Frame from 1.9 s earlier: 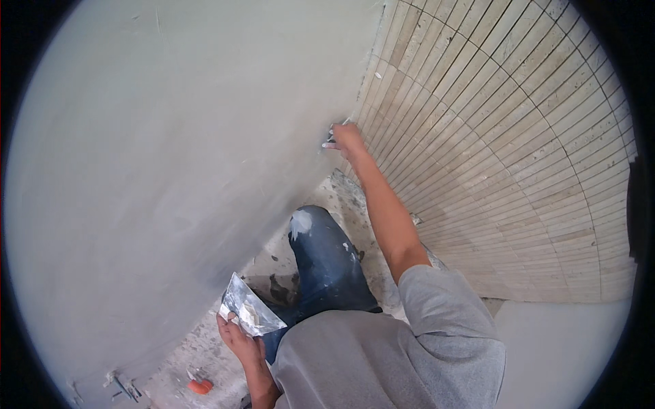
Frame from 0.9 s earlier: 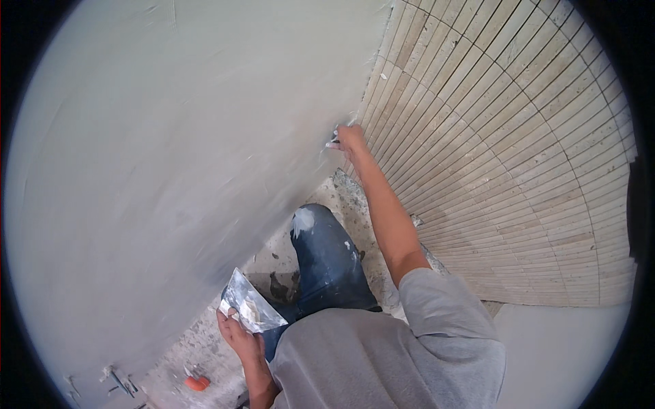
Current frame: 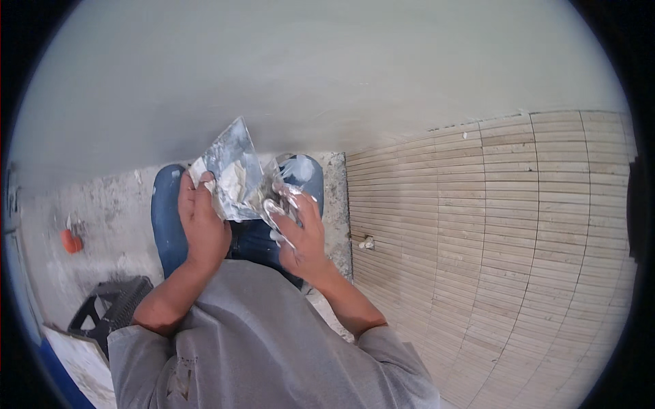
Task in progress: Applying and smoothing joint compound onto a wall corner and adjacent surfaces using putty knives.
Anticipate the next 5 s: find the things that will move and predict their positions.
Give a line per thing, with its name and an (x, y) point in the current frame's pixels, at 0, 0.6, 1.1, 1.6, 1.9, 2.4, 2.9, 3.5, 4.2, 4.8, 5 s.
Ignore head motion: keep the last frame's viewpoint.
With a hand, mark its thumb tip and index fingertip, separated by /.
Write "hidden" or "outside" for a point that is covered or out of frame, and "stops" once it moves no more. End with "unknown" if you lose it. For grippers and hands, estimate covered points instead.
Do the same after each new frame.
wide metal putty knife: (230, 174) (215, 201) (221, 187) (231, 186) (237, 178) (213, 170) (189, 171) (193, 172) (180, 181) (194, 189) (196, 188)
smaller metal putty knife: (275, 194) (265, 216) (285, 188) (268, 178) (279, 178) (267, 196) (266, 174) (253, 170) (411, 154) (412, 143) (414, 143)
left hand: (221, 204)/(209, 174) (187, 184)/(200, 170) (192, 168)/(206, 153) (205, 168)/(216, 158) (208, 163)/(217, 155) (186, 174)/(195, 165) (164, 171)/(173, 158) (165, 173)/(174, 159) (172, 194)/(162, 169) (181, 195)/(176, 176) (180, 191)/(178, 173)
right hand: (280, 226)/(272, 203) (283, 208)/(269, 205) (317, 208)/(294, 194) (292, 208)/(266, 196) (294, 217)/(268, 205) (279, 223)/(259, 192) (306, 201)/(265, 187) (277, 202)/(251, 190) (420, 166)/(417, 157) (421, 147)/(417, 142) (420, 145)/(418, 142)

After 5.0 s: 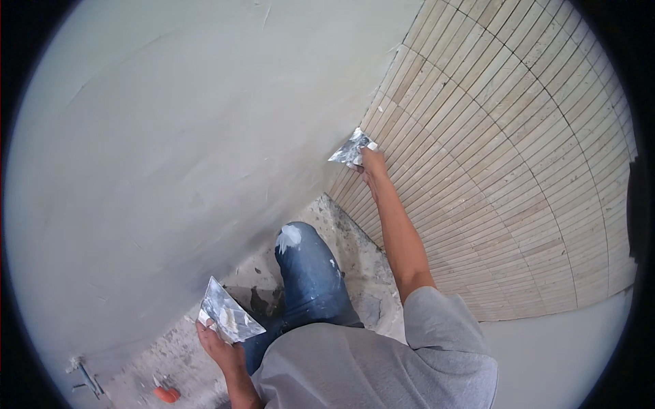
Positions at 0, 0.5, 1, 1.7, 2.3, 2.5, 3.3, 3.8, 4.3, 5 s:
smaller metal putty knife: (353, 149) (344, 138) (362, 115) (348, 141) (349, 128) (357, 151) (352, 128) (350, 147) (354, 120) (394, 81)
left hand: (218, 322)/(209, 312) (206, 322)/(206, 308) (217, 325)/(208, 316) (206, 322)/(206, 310) (224, 325)/(210, 313) (232, 327)/(211, 316) (223, 326)/(209, 315) (203, 324)/(206, 310) (210, 325)/(206, 313) (206, 319)/(210, 308)
right hand: (358, 147)/(355, 146) (356, 129)/(351, 130) (375, 106)/(368, 107) (358, 131)/(351, 132) (359, 115)/(353, 117) (367, 139)/(359, 142) (361, 115)/(354, 118) (359, 138)/(352, 140) (364, 107)/(356, 108) (410, 68)/(400, 70)

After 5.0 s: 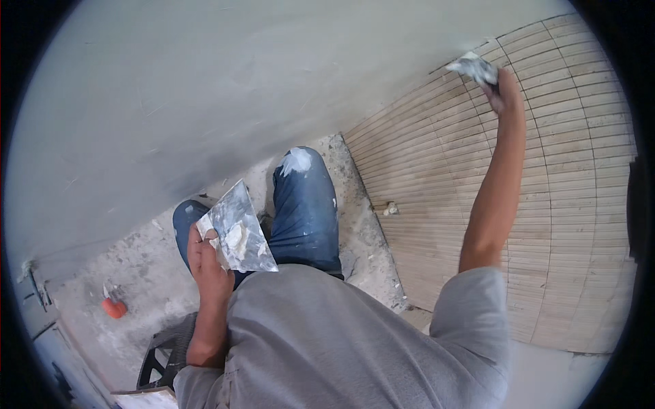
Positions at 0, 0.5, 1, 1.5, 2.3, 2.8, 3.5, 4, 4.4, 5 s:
wide metal putty knife: (237, 231) (273, 189) (242, 197) (236, 200) (247, 188) (251, 183) (248, 178) (206, 206) (203, 210) (211, 209)
smaller metal putty knife: (473, 69) (346, 171) (307, 195) (319, 185) (324, 182) (296, 181) (406, 130) (396, 109) (399, 97) (404, 86)
left hand: (209, 232)/(217, 220) (248, 201)/(250, 186) (224, 207)/(222, 192) (208, 200)/(213, 180) (217, 192)/(222, 168) (222, 187)/(223, 170) (217, 194)/(212, 178) (182, 212)/(187, 193) (177, 214)/(178, 193) (188, 210)/(191, 194)
right hand: (493, 68)/(482, 64) (359, 194)/(351, 175) (325, 191)/(314, 178) (337, 183)/(320, 174) (351, 203)/(325, 201) (325, 211)/(298, 205) (406, 143)/(400, 131) (407, 116)/(403, 111) (413, 101)/(407, 97) (418, 87)/(411, 83)

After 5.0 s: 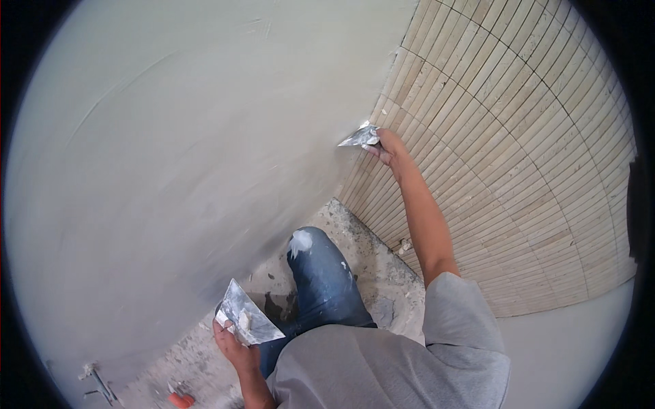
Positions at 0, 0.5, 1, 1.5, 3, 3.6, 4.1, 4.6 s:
wide metal putty knife: (246, 316) (250, 314) (249, 315) (250, 315) (267, 271) (242, 266) (238, 265) (230, 273)
smaller metal putty knife: (361, 136) (369, 102) (384, 140) (363, 136) (327, 224) (282, 258) (323, 233) (269, 258)
left hand: (229, 322)/(226, 310) (229, 321)/(230, 309) (230, 321)/(230, 308) (230, 319)/(231, 309) (249, 285)/(249, 273) (245, 293)/(221, 280) (216, 276)/(215, 261) (207, 278)/(207, 261)
right hand: (373, 130)/(366, 129) (374, 88)/(368, 91) (400, 129)/(391, 131) (375, 126)/(367, 129) (349, 229)/(342, 221) (311, 275)/(284, 254) (333, 239)/(324, 231) (301, 275)/(272, 276)

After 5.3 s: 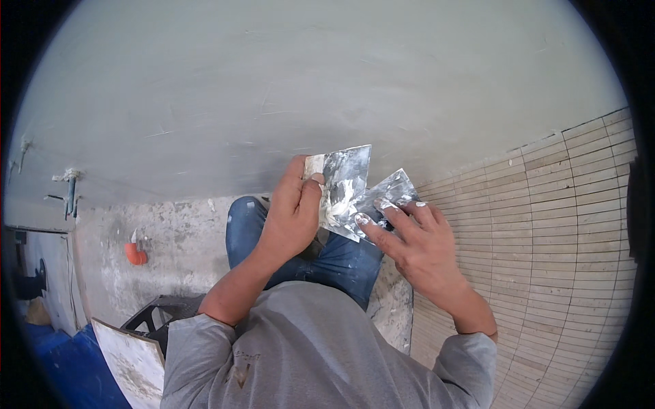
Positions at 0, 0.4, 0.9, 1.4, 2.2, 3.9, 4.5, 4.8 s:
wide metal putty knife: (340, 188) (327, 192) (332, 191) (326, 205) (312, 200) (297, 207) (305, 211) (306, 211)
smaller metal putty knife: (384, 199) (386, 207) (373, 212) (381, 208) (374, 212) (540, 125) (513, 148) (519, 142)
left hand: (312, 180)/(323, 165) (302, 187)/(312, 174) (306, 193)/(311, 180) (299, 196)/(309, 183) (288, 195)/(299, 181) (278, 194)/(288, 186) (288, 196)/(295, 186) (289, 195)/(299, 188)
right hand: (389, 242)/(371, 223) (411, 231)/(387, 217) (380, 237)/(372, 213) (405, 231)/(384, 222) (400, 235)/(381, 229) (529, 134)/(538, 132) (515, 153)/(518, 154) (528, 146)/(523, 141)

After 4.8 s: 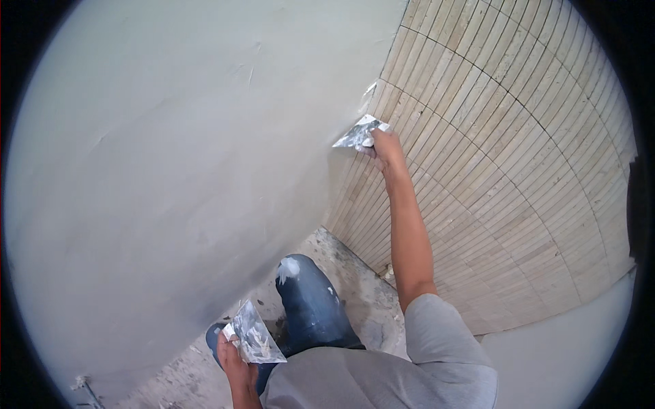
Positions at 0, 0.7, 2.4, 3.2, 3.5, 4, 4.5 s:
wide metal putty knife: (253, 336) (252, 336) (253, 319) (248, 331) (253, 336) (255, 337) (256, 327)
smaller metal putty knife: (361, 134) (368, 88) (283, 325) (325, 300) (334, 302) (323, 308) (317, 301)
left hand: (234, 336)/(235, 327) (231, 337)/(234, 327) (254, 342)/(238, 330) (224, 337)/(223, 323) (232, 341)/(232, 328) stops
right hand: (371, 130)/(364, 129) (376, 72)/(368, 77) (300, 338)/(276, 324) (340, 306)/(327, 300) (345, 302)/(337, 292) (346, 304)/(326, 295) (352, 304)/(321, 306)

